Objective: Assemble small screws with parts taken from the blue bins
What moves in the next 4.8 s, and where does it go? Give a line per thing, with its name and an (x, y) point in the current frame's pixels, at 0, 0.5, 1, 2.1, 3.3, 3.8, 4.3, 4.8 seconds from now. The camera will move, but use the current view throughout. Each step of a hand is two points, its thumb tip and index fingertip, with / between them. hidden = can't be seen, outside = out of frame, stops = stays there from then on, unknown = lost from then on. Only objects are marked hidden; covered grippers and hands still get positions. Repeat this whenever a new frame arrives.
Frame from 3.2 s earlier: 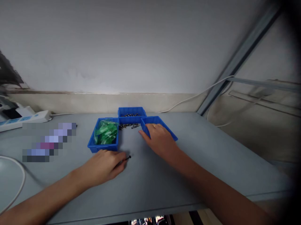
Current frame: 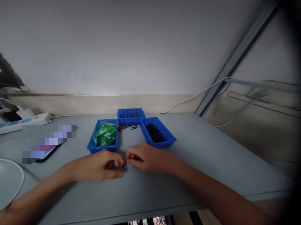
small black screw: (125, 164) (127, 159) (124, 163) (125, 166) (126, 158) (128, 157) (128, 157) (126, 159)
left hand: (123, 176)/(123, 171) (126, 162)/(125, 164) (124, 165)/(121, 168) (118, 169)/(122, 170) (124, 161)/(120, 166) (125, 160)/(121, 164) (125, 162)/(126, 164) (125, 162)/(121, 164)

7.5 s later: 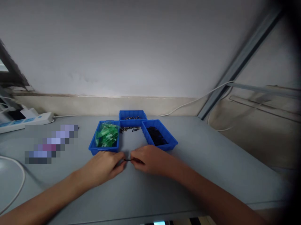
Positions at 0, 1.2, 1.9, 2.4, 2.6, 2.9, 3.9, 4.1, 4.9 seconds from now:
left hand: (125, 164)/(122, 165) (123, 165)/(121, 166) (124, 165)/(123, 167) (125, 168)/(123, 172) (125, 167)/(123, 170) (123, 163)/(120, 166) (126, 167)/(122, 170) (126, 166)/(122, 169) (126, 162)/(125, 162)

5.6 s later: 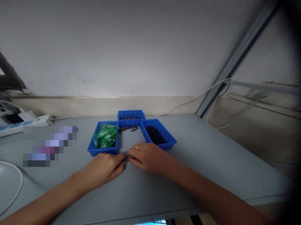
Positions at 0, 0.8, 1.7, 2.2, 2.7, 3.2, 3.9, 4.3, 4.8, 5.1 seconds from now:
small black screw: (127, 157) (128, 160) (128, 158) (128, 158) hidden hidden (129, 158) (126, 163) (129, 155) (132, 148)
left hand: (124, 163)/(121, 165) (126, 163)/(125, 164) (124, 162)/(124, 163) (125, 160)/(128, 161) (124, 162)/(126, 160) (127, 166)/(130, 159) (124, 159)/(125, 163) (125, 161)/(124, 171) (125, 159)/(124, 163) (125, 158)/(122, 161)
right hand: (130, 159)/(133, 159) (129, 162)/(132, 164) (132, 159)/(133, 162) (130, 159)/(134, 160) (126, 165)/(127, 165) (130, 165)/(129, 168) (132, 164)/(128, 158) (130, 168)/(126, 165) (133, 158)/(133, 159) (136, 150)/(135, 150)

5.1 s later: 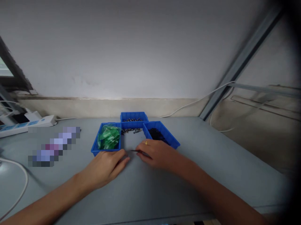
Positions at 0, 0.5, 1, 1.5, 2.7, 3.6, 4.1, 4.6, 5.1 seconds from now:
small black screw: (135, 151) (139, 129) hidden hidden hidden hidden hidden hidden hidden
small black screw: hidden hidden hidden (132, 148) (130, 158) (130, 158) (129, 159) (130, 161) (130, 162)
left hand: (128, 160)/(125, 163) (127, 167)/(123, 170) (126, 169)/(123, 171) (128, 166)/(124, 169) (126, 162)/(121, 167) (126, 161)/(120, 167) (127, 162)/(125, 164) (127, 163)/(127, 165) (121, 166)/(122, 169)
right hand: (140, 152)/(138, 152) (143, 128)/(144, 131) (130, 136)/(131, 134) (131, 149)/(127, 149) (132, 161)/(133, 162) (131, 161)/(134, 164) (132, 161)/(134, 167) (131, 163)/(134, 167) (132, 165)/(131, 167)

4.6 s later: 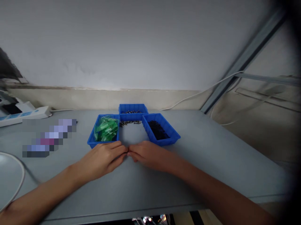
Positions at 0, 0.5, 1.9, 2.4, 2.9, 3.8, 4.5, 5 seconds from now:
left hand: (125, 155)/(125, 157) (119, 158)/(119, 161) (127, 159)/(123, 160) (126, 158)/(122, 158) (123, 156)/(120, 156) (122, 155)/(120, 155) (121, 156)/(121, 157) (123, 155)/(118, 158)

